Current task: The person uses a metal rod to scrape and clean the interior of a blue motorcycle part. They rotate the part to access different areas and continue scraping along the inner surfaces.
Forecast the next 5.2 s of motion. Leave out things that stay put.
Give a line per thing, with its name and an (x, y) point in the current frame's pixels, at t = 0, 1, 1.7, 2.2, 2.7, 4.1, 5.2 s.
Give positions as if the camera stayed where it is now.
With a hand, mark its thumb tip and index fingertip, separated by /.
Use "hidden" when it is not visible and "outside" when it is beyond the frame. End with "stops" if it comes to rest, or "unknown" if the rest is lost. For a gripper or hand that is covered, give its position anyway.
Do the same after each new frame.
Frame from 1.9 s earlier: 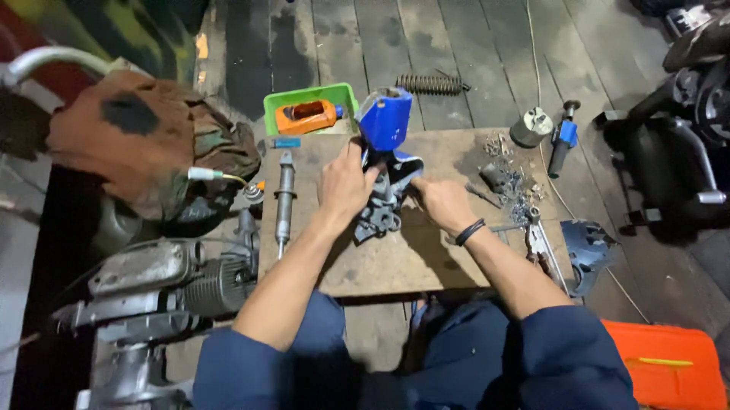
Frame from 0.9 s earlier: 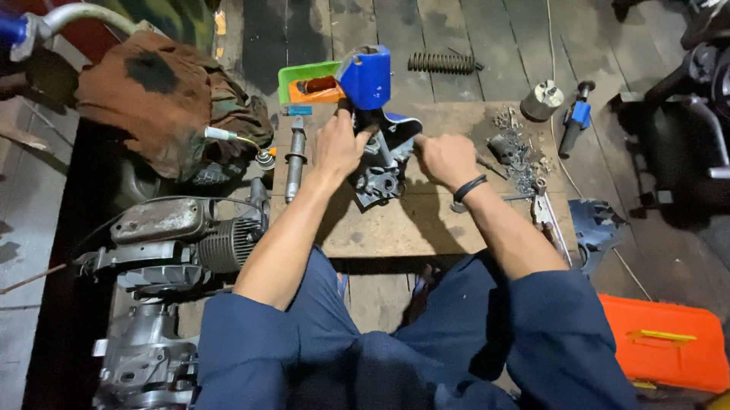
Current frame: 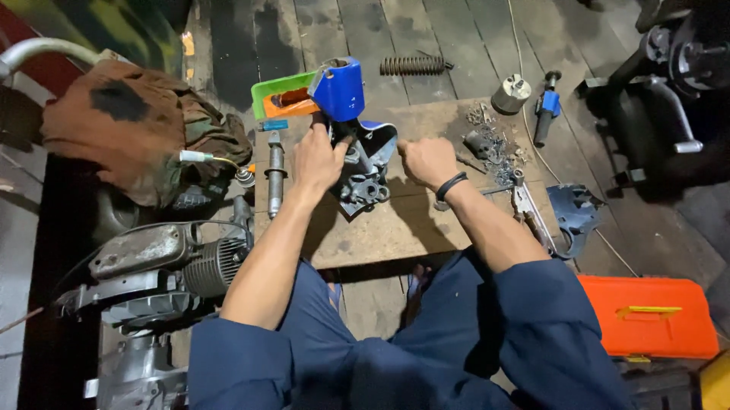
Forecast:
blue motorcycle handlebar housing: (351, 134) (337, 138) (327, 141) (320, 143) (322, 145) (310, 160) (352, 154)
left hand: (352, 146)/(328, 139) (333, 139)/(303, 123) (318, 136)/(285, 120) (313, 134)/(288, 126) (314, 139)/(289, 128) (301, 137)/(278, 139) (371, 170)/(345, 156)
right hand: (406, 151)/(406, 157) (400, 176)/(409, 172) (391, 183)/(400, 175) (385, 168)/(387, 162) (393, 181)/(404, 176) (413, 176)/(415, 172) (422, 167)/(425, 163)

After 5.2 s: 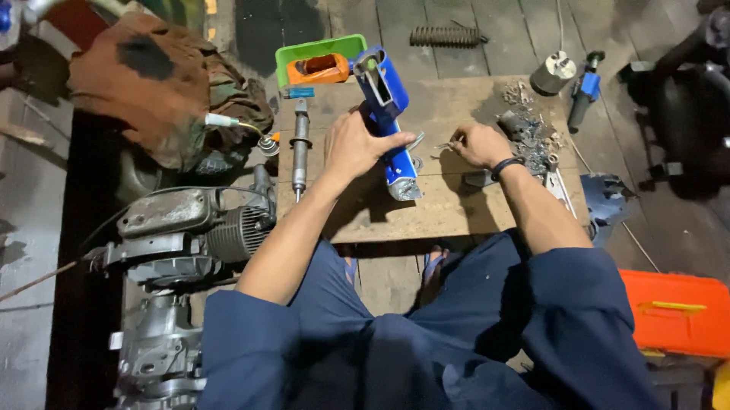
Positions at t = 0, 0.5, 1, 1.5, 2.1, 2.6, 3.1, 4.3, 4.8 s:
blue motorcycle handlebar housing: (388, 123) (408, 128) (390, 119) (359, 108) (378, 131) (390, 144) (401, 159) (408, 176) (400, 169)
small silver metal piece: (446, 146) (451, 143) (449, 144) (446, 146) (454, 147) (458, 148) (455, 148) (462, 156) (460, 159)
left hand: (408, 141)/(379, 125) (425, 148)/(396, 117) (428, 144)/(405, 122) (414, 132)/(405, 118) (420, 143)/(402, 133) (441, 183)/(426, 145) (411, 204)/(418, 171) (415, 229)/(422, 191) (410, 211)/(419, 176)
right hand: (452, 142)/(454, 139) (458, 142)/(459, 140) (451, 144)/(454, 142) (452, 145)/(454, 142) (461, 144)/(463, 142) (461, 146)/(462, 144) (461, 145)/(463, 143) (468, 156)/(468, 151) (463, 158)/(462, 154)

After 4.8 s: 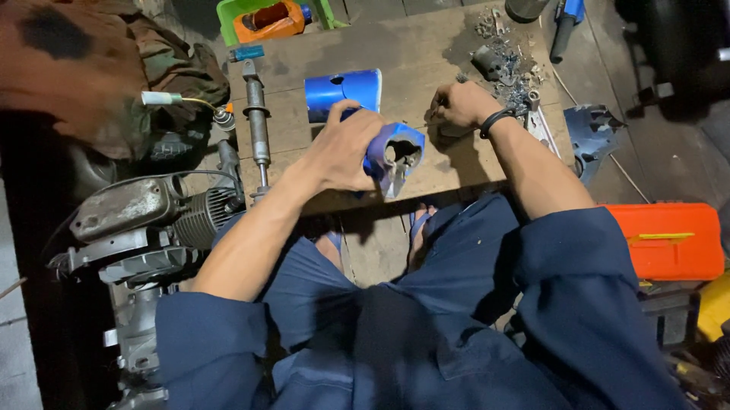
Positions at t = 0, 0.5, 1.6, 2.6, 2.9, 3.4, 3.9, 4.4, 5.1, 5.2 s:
blue motorcycle handlebar housing: (363, 131) (328, 93) (353, 96) (342, 69) (348, 67) (348, 71) stops
long metal rod (file): (549, 133) (549, 133) (566, 122) outside outside outside (444, 16) (439, 71) (440, 51) (436, 73)
left hand: (380, 177)/(384, 138) (368, 116)/(352, 93) (378, 127)/(383, 79) (357, 114)/(378, 60) (361, 113)/(386, 63) (360, 116)/(386, 69) (355, 120)/(382, 73) (348, 119)/(378, 74) stops
right hand: (439, 108)/(439, 104) (468, 81)/(465, 83) (554, 136)/(564, 139) (496, 58)/(495, 55) (475, 64)/(473, 67) (443, 86)/(442, 83) (429, 89)/(427, 85) (420, 109)/(421, 110) (428, 105)/(429, 116) (415, 108)/(415, 107)

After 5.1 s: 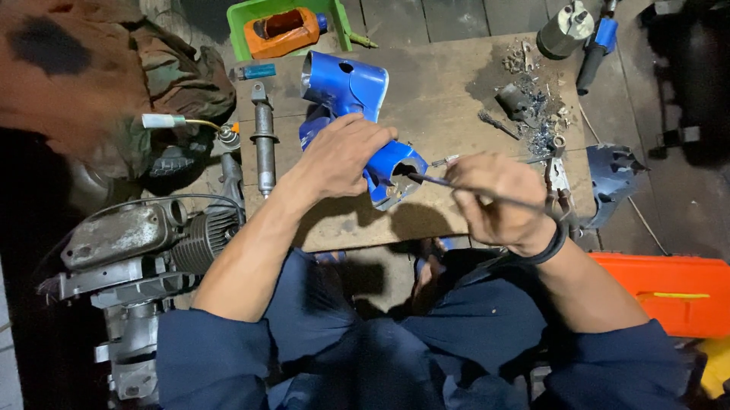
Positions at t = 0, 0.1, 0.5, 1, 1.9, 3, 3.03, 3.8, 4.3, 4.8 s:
blue motorcycle handlebar housing: (357, 125) (359, 125) (358, 125) (341, 131) (352, 140) (351, 140) (352, 140) (350, 139) stops
long metal rod (file): (485, 194) (475, 210) (503, 185) (524, 189) (462, 224) (474, 204) (468, 202) (476, 208) (460, 213) (446, 235)
left hand: (359, 175)/(395, 132) (361, 173)/(396, 133) (360, 171)/(396, 132) (354, 176)/(377, 137) (364, 198)/(382, 161) (365, 195)/(381, 164) (364, 197)/(381, 164) (365, 197)/(379, 163) (362, 199)/(378, 152) (360, 200)/(378, 149)
right hand: (453, 191)/(452, 198) (440, 201)/(439, 196) (465, 188)/(460, 189) (485, 189)/(477, 187) (426, 223)/(423, 214) (438, 207)/(431, 201) (434, 207)/(429, 201) (438, 210)/(432, 206) (421, 213)/(419, 207) (410, 228)/(411, 218)

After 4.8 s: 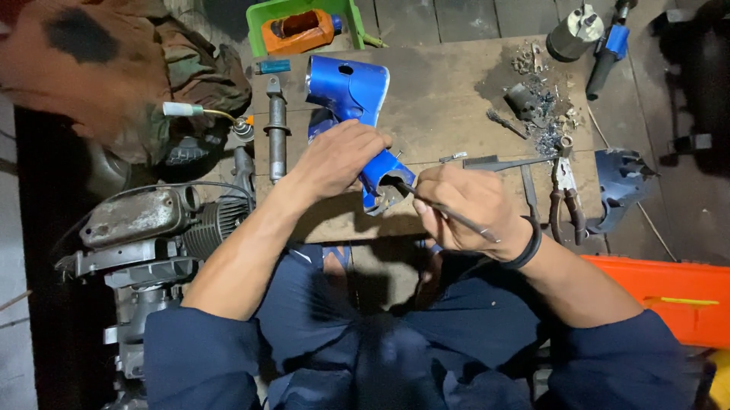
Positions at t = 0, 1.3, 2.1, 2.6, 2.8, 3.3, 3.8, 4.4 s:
long metal rod (file): (449, 213) (490, 177) (570, 158) (624, 83) (610, 98) (482, 218) (488, 195) (454, 195)
left hand: (368, 190)/(387, 140) (358, 182)/(378, 141) (361, 152)/(380, 141) (377, 161)/(386, 142) (366, 156)/(381, 142) (365, 177)/(373, 137) (367, 181)/(379, 148) (365, 188)/(380, 151)
right hand: (414, 205)/(416, 196) (445, 176)/(441, 180) (533, 152)/(535, 154) (604, 78)/(597, 80) (575, 93)/(571, 90) (435, 208)/(430, 202) (441, 196)/(437, 195) (419, 196)/(416, 193)

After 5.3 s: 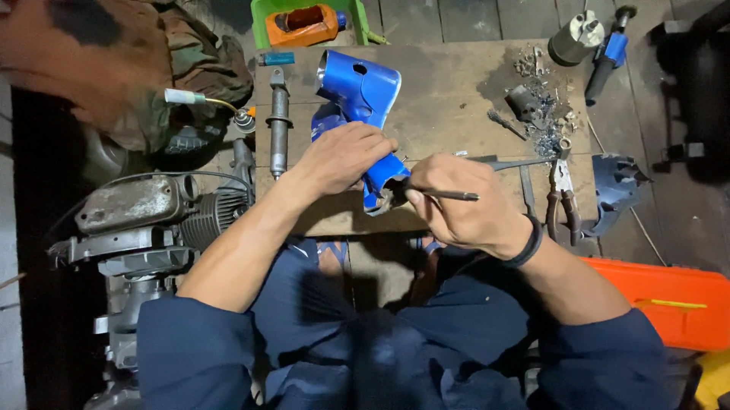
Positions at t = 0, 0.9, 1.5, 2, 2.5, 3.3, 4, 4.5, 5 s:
long metal rod (file): (436, 191) (476, 175) (469, 186) (457, 188) (489, 186) (461, 182) (414, 184) (444, 182) (443, 173)
left hand: (367, 179)/(387, 145) (378, 161)/(386, 146) (360, 177)/(385, 139) (367, 170)/(383, 139) (369, 162)/(387, 144) (351, 166)/(402, 135) (346, 157)/(392, 133) (340, 151)/(388, 125) (339, 153)/(391, 128)
right hand: (407, 191)/(409, 192) (432, 183)/(426, 178) (430, 189)/(427, 184) (422, 190)/(419, 183) (444, 182)/(438, 182) (412, 192)/(411, 181) (376, 187)/(377, 181) (396, 182)/(390, 180) (402, 174)/(397, 177)

